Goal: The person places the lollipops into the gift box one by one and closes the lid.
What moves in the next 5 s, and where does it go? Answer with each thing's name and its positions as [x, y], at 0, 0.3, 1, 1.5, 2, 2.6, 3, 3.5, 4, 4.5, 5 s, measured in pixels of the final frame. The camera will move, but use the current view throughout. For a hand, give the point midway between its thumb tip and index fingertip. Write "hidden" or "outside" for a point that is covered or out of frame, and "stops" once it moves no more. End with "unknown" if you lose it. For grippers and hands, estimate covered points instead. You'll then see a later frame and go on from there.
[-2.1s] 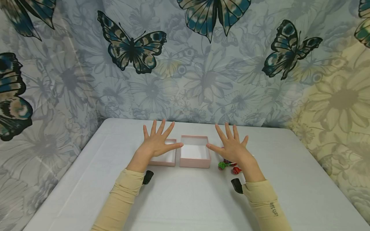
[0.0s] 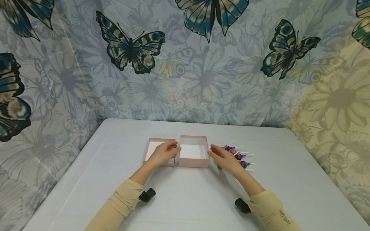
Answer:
purple lollipop: [244, 164] [244, 164] [244, 164] [244, 164] [244, 164] [244, 164] [244, 164] [244, 164] [243, 163] [243, 161] [233, 151]
left hand: [184, 145] [185, 148] [184, 153] stops
right hand: [215, 148] [213, 151] [212, 156] [212, 159] [212, 159] [227, 159] [246, 160] [250, 162] [249, 163] [248, 160] [241, 152]

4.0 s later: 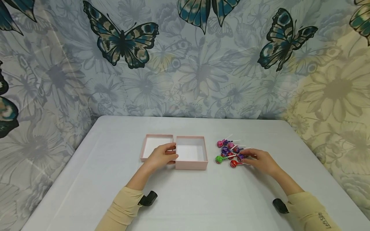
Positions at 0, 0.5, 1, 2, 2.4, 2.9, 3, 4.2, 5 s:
purple lollipop: [241, 157] [241, 155] [231, 146] [195, 137] [184, 140] [181, 145] [181, 145] [179, 147] [180, 148]
right hand: [247, 157] [246, 154] [239, 147] [201, 138] [189, 141] [185, 145] [185, 145] stops

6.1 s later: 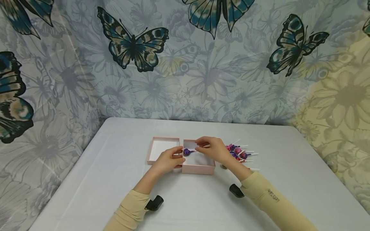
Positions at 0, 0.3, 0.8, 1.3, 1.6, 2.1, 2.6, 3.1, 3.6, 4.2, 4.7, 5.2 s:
red lollipop: [242, 168] [242, 168] [242, 168] [242, 168] [242, 168] [242, 168] [243, 169] [242, 168] [242, 168] [233, 163] [224, 152] [214, 143]
right hand: [200, 146] [207, 145] [222, 148] [236, 155] [243, 157] [246, 162] [245, 167] [246, 169] [244, 169] [237, 163] [229, 153] [217, 143]

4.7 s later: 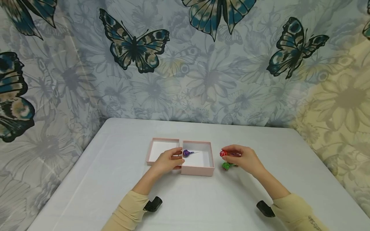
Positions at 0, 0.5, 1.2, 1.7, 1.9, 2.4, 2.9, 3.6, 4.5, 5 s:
red lollipop: [224, 153] [213, 144] [195, 147] [189, 154] [188, 156] [187, 159] [187, 158] [186, 157] stops
right hand: [228, 154] [216, 144] [198, 148] [192, 155] [191, 158] [189, 162] [189, 161] [190, 157] stops

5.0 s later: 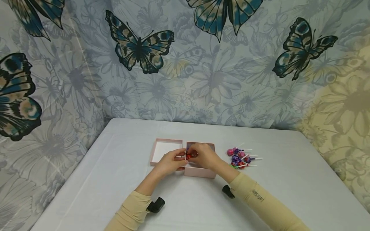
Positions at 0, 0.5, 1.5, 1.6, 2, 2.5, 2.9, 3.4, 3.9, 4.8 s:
green lollipop: [235, 167] [235, 167] [235, 167] [235, 167] [235, 167] [235, 167] [235, 167] [232, 168] [232, 167] [229, 159]
right hand: [193, 158] [199, 155] [221, 150] [224, 151] [236, 156] [240, 160] [238, 165] [235, 170] [235, 171] [233, 161]

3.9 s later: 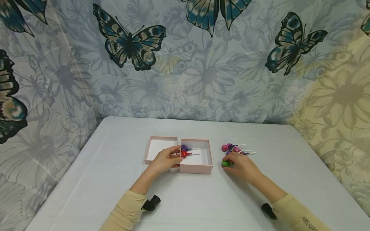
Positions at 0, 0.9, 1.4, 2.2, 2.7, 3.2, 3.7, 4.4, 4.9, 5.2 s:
green lollipop: [225, 164] [223, 156] [218, 144] [198, 144] [192, 149] [188, 155] [184, 160] stops
right hand: [229, 166] [227, 157] [223, 144] [202, 143] [195, 149] [191, 157] [187, 162] [187, 161] [188, 161] [188, 158]

